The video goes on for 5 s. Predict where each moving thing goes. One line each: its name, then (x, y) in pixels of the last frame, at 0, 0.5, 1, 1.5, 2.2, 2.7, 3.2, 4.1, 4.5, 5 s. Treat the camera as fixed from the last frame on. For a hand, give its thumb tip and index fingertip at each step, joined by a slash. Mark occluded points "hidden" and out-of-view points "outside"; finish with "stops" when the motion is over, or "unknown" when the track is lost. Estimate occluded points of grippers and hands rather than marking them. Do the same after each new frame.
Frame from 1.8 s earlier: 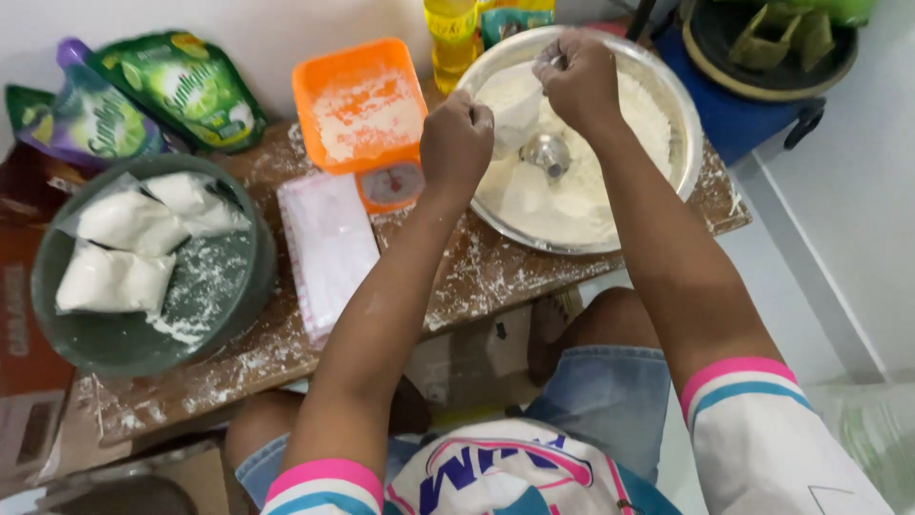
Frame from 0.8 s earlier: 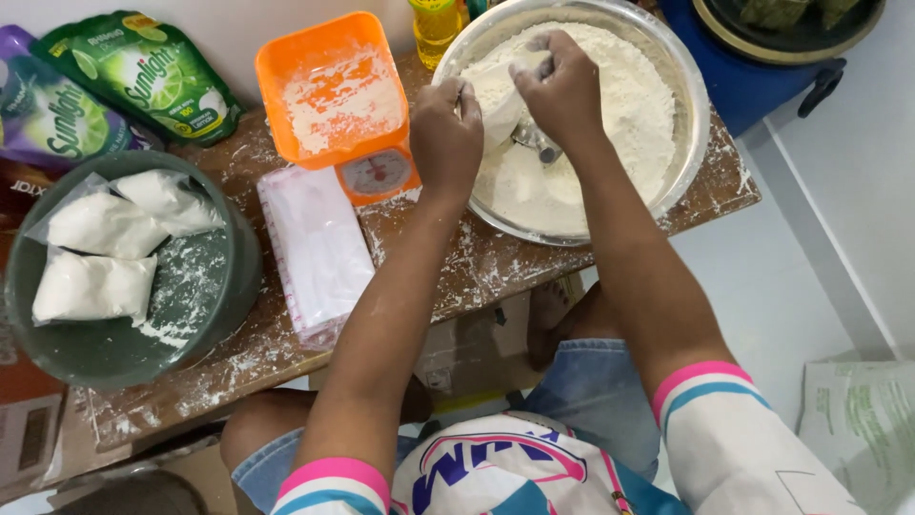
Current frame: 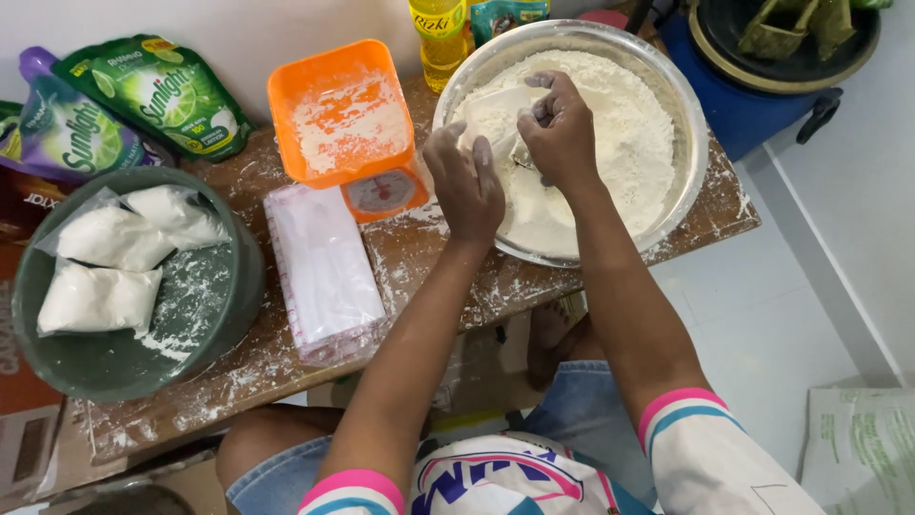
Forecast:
metal flour scoop: (523, 154) (523, 154) (523, 154) (523, 154) (554, 135) (569, 133) (571, 134) (622, 92) (609, 92) (601, 97)
left hand: (480, 143)/(461, 123) (479, 145)/(464, 121) (495, 151)/(496, 140) (488, 150)/(492, 140) (489, 148)/(491, 139) (485, 150)/(488, 139) (484, 151)/(487, 140) (482, 157)/(489, 141) (485, 156)/(490, 140) (489, 154)/(496, 138)
right hand: (526, 119)/(529, 83) (532, 119)/(517, 111) (529, 116)/(520, 107) (563, 187)/(555, 136) (552, 139)/(563, 131) (597, 112)/(605, 135) (614, 118)/(609, 135) (693, 84)/(671, 101) (677, 88)/(665, 86) (667, 91)/(649, 96)

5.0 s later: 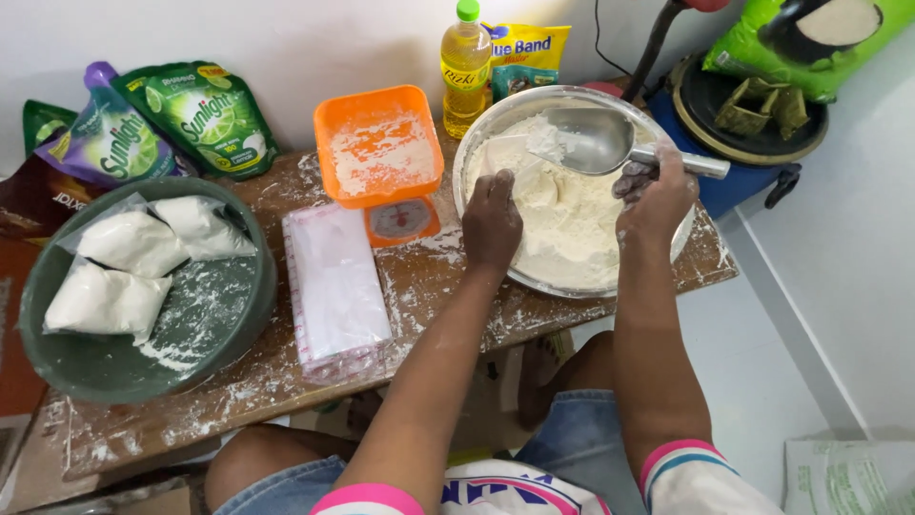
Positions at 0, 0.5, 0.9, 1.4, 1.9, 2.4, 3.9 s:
metal flour scoop: (615, 145) (615, 146) (612, 148) (612, 151) (611, 154) (607, 149) (555, 122)
right hand: (666, 146)/(650, 149) (667, 147)/(650, 150) (664, 147)/(645, 155) (663, 152)/(648, 159) (663, 154)/(647, 162) (660, 138)/(647, 153) (568, 80)/(582, 93)

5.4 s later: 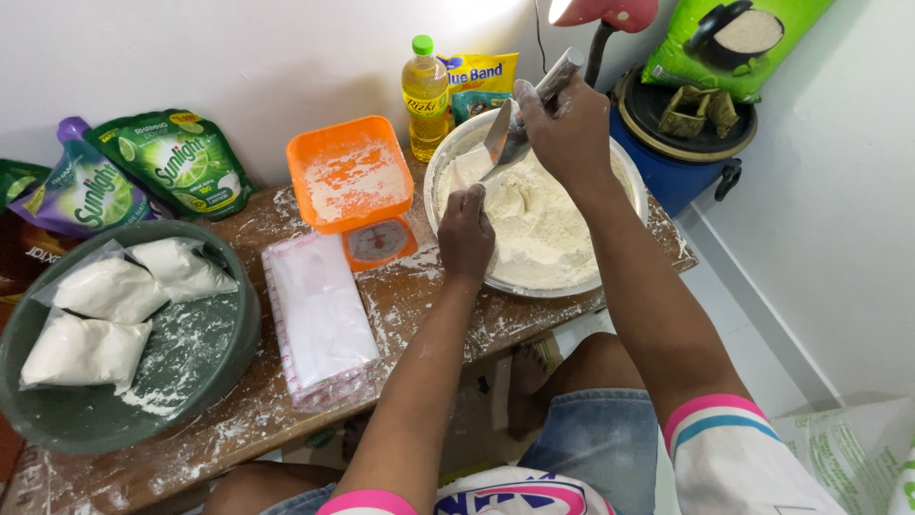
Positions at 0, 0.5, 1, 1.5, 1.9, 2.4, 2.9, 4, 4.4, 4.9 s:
metal flour scoop: (512, 130) (517, 129) (551, 123) (544, 182) (516, 215) (505, 224) stops
right hand: (524, 89)/(537, 102) (534, 85)/(548, 102) (576, 91)/(584, 99) (554, 176)/(561, 175) (532, 234)/(519, 217) (529, 243)/(504, 233) (527, 220)/(521, 211) (498, 147)/(501, 147) (496, 153)/(498, 149) (502, 148)/(504, 146)

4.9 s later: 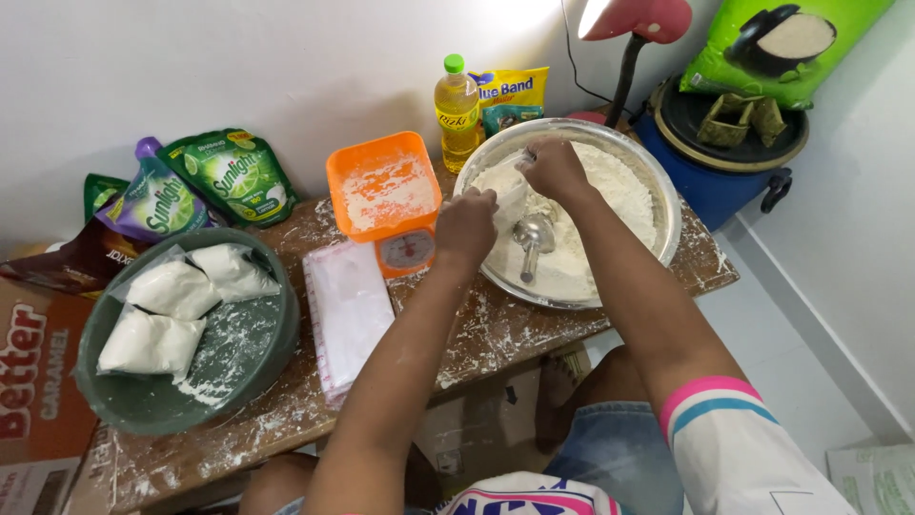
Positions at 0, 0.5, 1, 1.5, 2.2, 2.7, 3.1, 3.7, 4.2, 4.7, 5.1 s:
small clear plastic bag of flour: (502, 190) (517, 166) (530, 123) (529, 117) (535, 115) (534, 115) (535, 114) (494, 102) (362, 142) (337, 156) (338, 156)
left hand: (490, 211)/(489, 208) (477, 163)/(481, 159) (482, 102)/(485, 99) (484, 92)/(481, 81) (486, 91)/(482, 86) (487, 86)/(480, 81) (486, 91)/(482, 87) (439, 78)/(439, 78) (302, 119)/(301, 125) (281, 142)/(284, 142) (284, 145)/(286, 143)
right hand: (523, 164)/(526, 162) (551, 121)/(553, 128) (578, 82)/(571, 83) (579, 70)/(585, 76) (582, 68)/(588, 73) (584, 70)/(586, 74) (585, 67)/(588, 72) (548, 56)/(552, 54) (408, 86)/(411, 86) (384, 106)/(387, 106) (385, 108)/(387, 106)

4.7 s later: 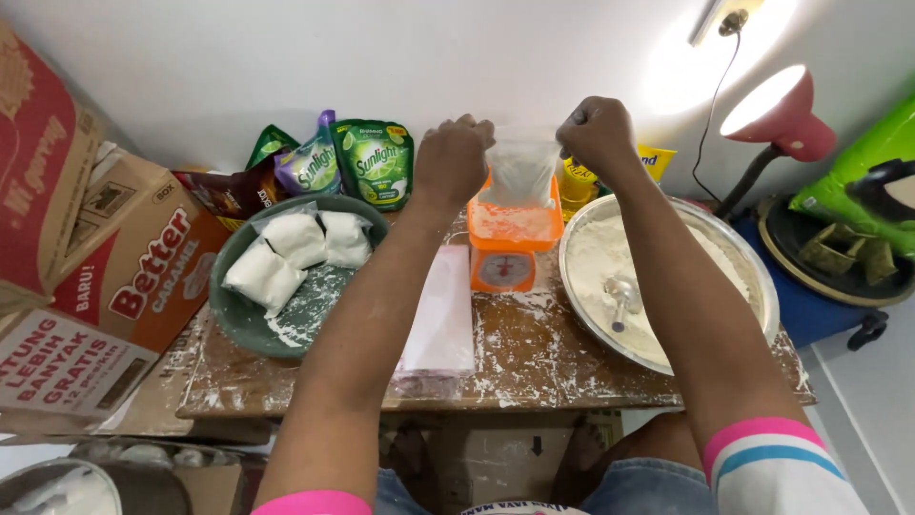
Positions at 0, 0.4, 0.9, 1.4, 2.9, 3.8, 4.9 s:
small clear plastic bag of flour: (522, 164) (520, 165) (519, 168) (515, 172) (513, 183) stops
left hand: (481, 141)/(481, 142) (481, 144)/(480, 144) (469, 150)/(485, 148) (478, 149)/(474, 150) (465, 187)/(464, 144) (465, 210)/(464, 185) (484, 240)/(482, 226)
right hand: (568, 137)/(574, 137) (566, 139)/(572, 138) (560, 150)/(558, 146) (558, 145)/(561, 143) (553, 150)/(558, 148) (573, 180)/(577, 174) (571, 203)/(570, 206)

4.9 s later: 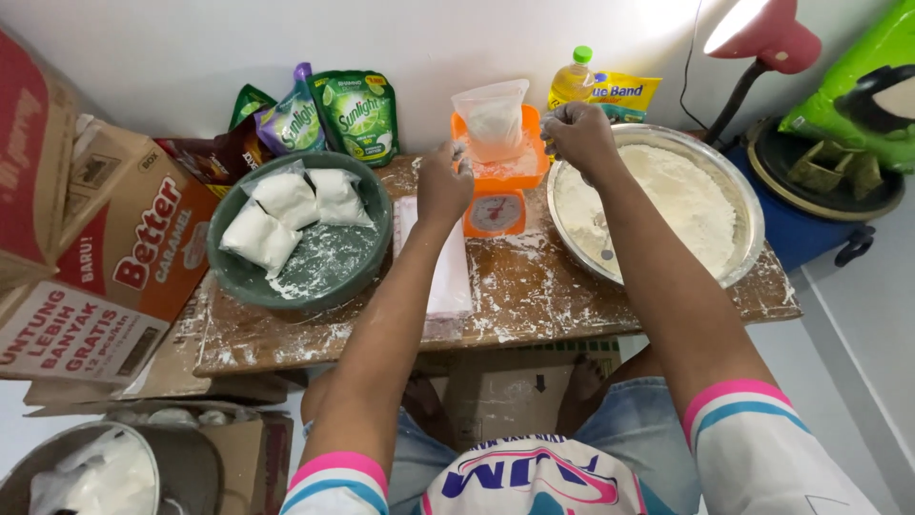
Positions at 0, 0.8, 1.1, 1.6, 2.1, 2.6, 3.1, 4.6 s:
small clear plastic bag of flour: (492, 120) (492, 120) (492, 120) (492, 120) (492, 118) (494, 120) (499, 100) (503, 95)
left hand: (466, 166)/(463, 153) (459, 181)/(459, 163) (458, 181)/(456, 163) (461, 135)/(450, 118) (461, 89)/(447, 98) (454, 91)/(457, 109) (456, 66)/(457, 86) (461, 58)/(462, 79)
right hand: (547, 122)/(547, 125) (548, 146)/(547, 148) (536, 146)/(537, 144) (529, 115)/(535, 100) (518, 83)/(521, 86) (519, 81)/(522, 88) (525, 59)/(529, 64) (536, 48)/(539, 52)

